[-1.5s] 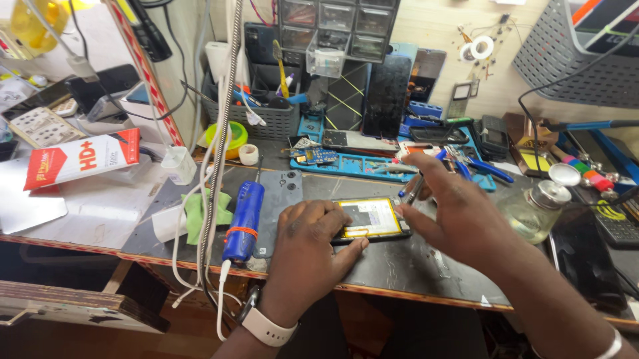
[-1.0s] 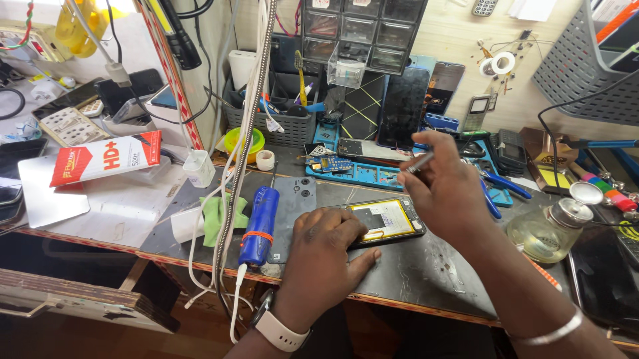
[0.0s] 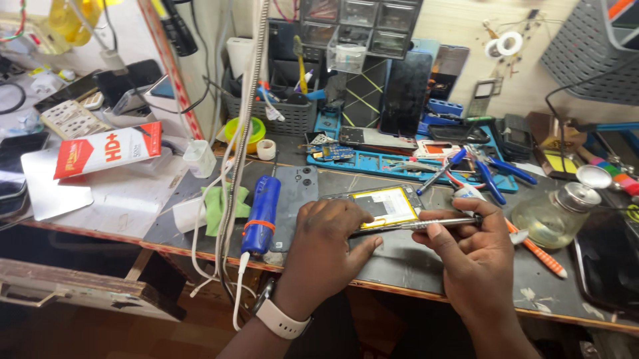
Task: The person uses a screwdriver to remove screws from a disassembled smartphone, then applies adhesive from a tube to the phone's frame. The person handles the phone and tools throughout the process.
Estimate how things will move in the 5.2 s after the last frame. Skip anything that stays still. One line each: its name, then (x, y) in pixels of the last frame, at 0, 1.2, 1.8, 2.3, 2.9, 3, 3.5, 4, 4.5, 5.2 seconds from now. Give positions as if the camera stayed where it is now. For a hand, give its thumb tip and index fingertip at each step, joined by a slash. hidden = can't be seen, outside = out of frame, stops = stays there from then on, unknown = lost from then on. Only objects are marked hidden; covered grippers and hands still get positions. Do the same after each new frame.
silver precision screwdriver: (419, 224) (428, 226) (465, 194) (461, 195) (445, 192) (440, 194) (440, 191) (438, 193) (453, 162) (421, 152)
left hand: (378, 244)/(367, 224) (378, 243)/(368, 237) (378, 246)/(365, 224) (378, 246)/(364, 224) (379, 246)/(365, 224) (379, 246)/(366, 225) (380, 244)/(364, 224) (380, 244)/(365, 221) (345, 211)/(326, 177) (379, 239)/(348, 211)
right hand: (435, 227)/(453, 202) (425, 233)/(445, 207) (458, 200)/(483, 161) (450, 201)/(470, 163) (433, 206)/(445, 162) (438, 204)/(441, 164) (437, 198)/(441, 158) (430, 203)/(436, 158) (440, 179)/(458, 139) (413, 160)/(423, 132)

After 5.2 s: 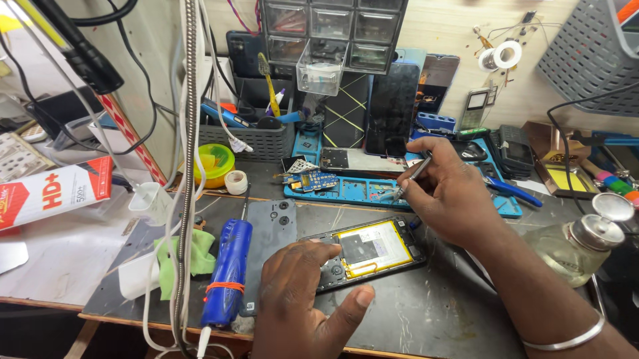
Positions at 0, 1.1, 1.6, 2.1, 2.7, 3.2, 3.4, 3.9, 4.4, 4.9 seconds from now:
opened smartphone with yellow-edged battery: (362, 253) (365, 255) (364, 256) (362, 256) (354, 256) (353, 257) (353, 256) (353, 256) (347, 257) (345, 255)
silver precision screwdriver: (412, 175) (390, 194) (378, 207) (381, 203) (367, 217) (351, 227) (349, 225) (345, 230) (342, 231) (404, 198)
left hand: (369, 290)/(333, 251) (347, 267)/(331, 244) (339, 261)/(331, 258) (327, 263)/(313, 235) (311, 265)/(294, 220) (312, 264)/(296, 219) (313, 263)/(298, 218) stops
right hand: (403, 185)/(412, 152) (393, 201)/(394, 163) (380, 219)/(379, 178) (380, 219)/(384, 169) (369, 229)/(366, 181) (348, 233)/(339, 183) (348, 232)/(337, 187) (343, 231)/(332, 194) (339, 238)/(328, 202) (343, 226)/(338, 188)

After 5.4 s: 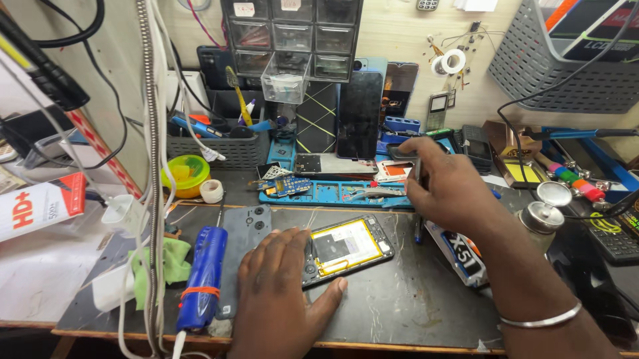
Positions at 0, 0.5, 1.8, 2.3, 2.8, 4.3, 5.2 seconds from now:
opened smartphone with yellow-edged battery: (339, 249) (340, 249) (335, 252) (317, 252) (336, 245) (324, 257) (313, 261)
silver precision screwdriver: (417, 172) (408, 174) (349, 209) hidden hidden (322, 219) (290, 239)
left hand: (338, 284)/(301, 228) (336, 280)/(297, 228) (304, 254)/(299, 255) (315, 260)/(310, 258) (325, 252)/(314, 258) (271, 259)/(251, 217) (273, 261)/(252, 217)
right hand: (407, 182)/(408, 149) (397, 181)/(407, 154) (347, 223)/(350, 182) unknown

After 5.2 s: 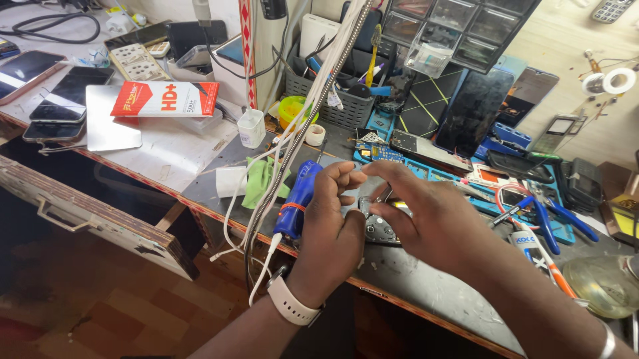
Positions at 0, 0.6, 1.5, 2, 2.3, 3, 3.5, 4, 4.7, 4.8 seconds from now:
opened smartphone with yellow-edged battery: (391, 225) (395, 222) (434, 220) (421, 232) (423, 243) (423, 246) (424, 245) (424, 243) (428, 240) (429, 240)
silver precision screwdriver: (379, 197) (375, 197) (377, 218) (533, 164) (524, 182) (481, 162) (479, 171) (452, 169) (491, 195) (509, 194)
left hand: (354, 212)/(351, 167) (357, 215)/(354, 164) (347, 217)/(346, 168) (407, 264)/(399, 210) (401, 271)/(405, 206) (404, 273)/(396, 204) (411, 271)/(397, 204) (412, 271)/(399, 203) (415, 266)/(405, 219) (415, 269)/(405, 225)
right hand: (377, 214)/(374, 171) (368, 209)/(376, 159) (363, 208)/(367, 167) (507, 176)/(526, 144) (497, 196)/(509, 164) (461, 180)/(465, 164) (467, 179)/(479, 167) (444, 180)/(438, 174) (495, 195)/(493, 191) (501, 182)/(498, 177)

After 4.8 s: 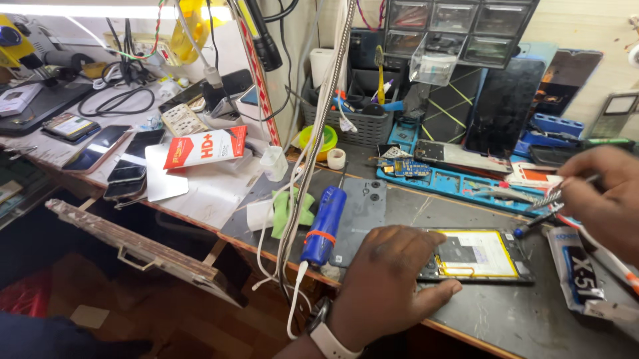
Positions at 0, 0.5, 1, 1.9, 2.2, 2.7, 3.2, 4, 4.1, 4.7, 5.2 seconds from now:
opened smartphone with yellow-edged battery: (467, 255) (458, 257) (464, 262) (474, 279) (475, 278) (472, 279) stops
silver precision screwdriver: (559, 194) (465, 203) stops
X-51 adhesive tube: (579, 273) (579, 273) (568, 265) outside (613, 316) (560, 292) (530, 239) (479, 248) (474, 242) (459, 244) (455, 244)
left hand: (453, 288)/(437, 241) (446, 277)/(428, 241) (451, 296)/(436, 236) (453, 280)/(434, 233) (451, 271)/(431, 232) (435, 248)/(418, 226) (420, 235)/(407, 225) (407, 229)/(401, 223) (407, 227)/(401, 224) (405, 234)/(402, 218) (405, 242)/(407, 213)
right hand: (555, 179)/(551, 173) (476, 209)/(480, 192) (560, 310)/(574, 294) outside outside (588, 358)/(580, 328) (533, 276)/(527, 271) (514, 253)/(523, 228) (509, 247)/(523, 222) (489, 241)/(501, 216) (481, 236)/(492, 212)

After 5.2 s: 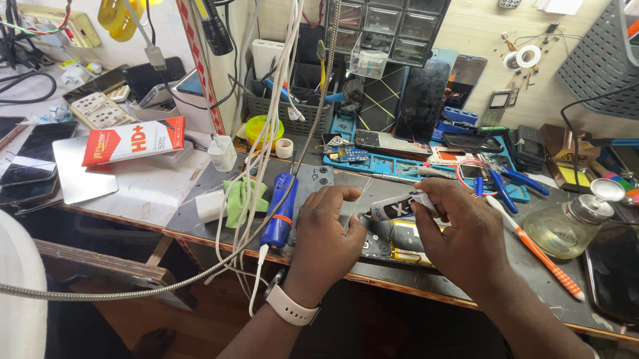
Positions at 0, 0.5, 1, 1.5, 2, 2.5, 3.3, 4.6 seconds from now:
X-51 adhesive tube: (399, 207) (408, 210) (428, 212) (458, 218) (486, 224) (437, 208) (406, 215) (503, 234)
left hand: (353, 219)/(354, 193) (361, 226)/(364, 199) (365, 226)/(366, 205) (363, 226)/(364, 206) (361, 227)/(362, 206) (341, 213)/(340, 192) (347, 213)/(346, 193) (393, 269)/(371, 191)
right hand: (414, 206)/(421, 185) (422, 208)/(428, 189) (447, 212)/(453, 194) (477, 217)/(486, 198) (509, 225)/(518, 207) (457, 218)/(467, 201) (422, 219)/(424, 198) (521, 242)/(527, 221)

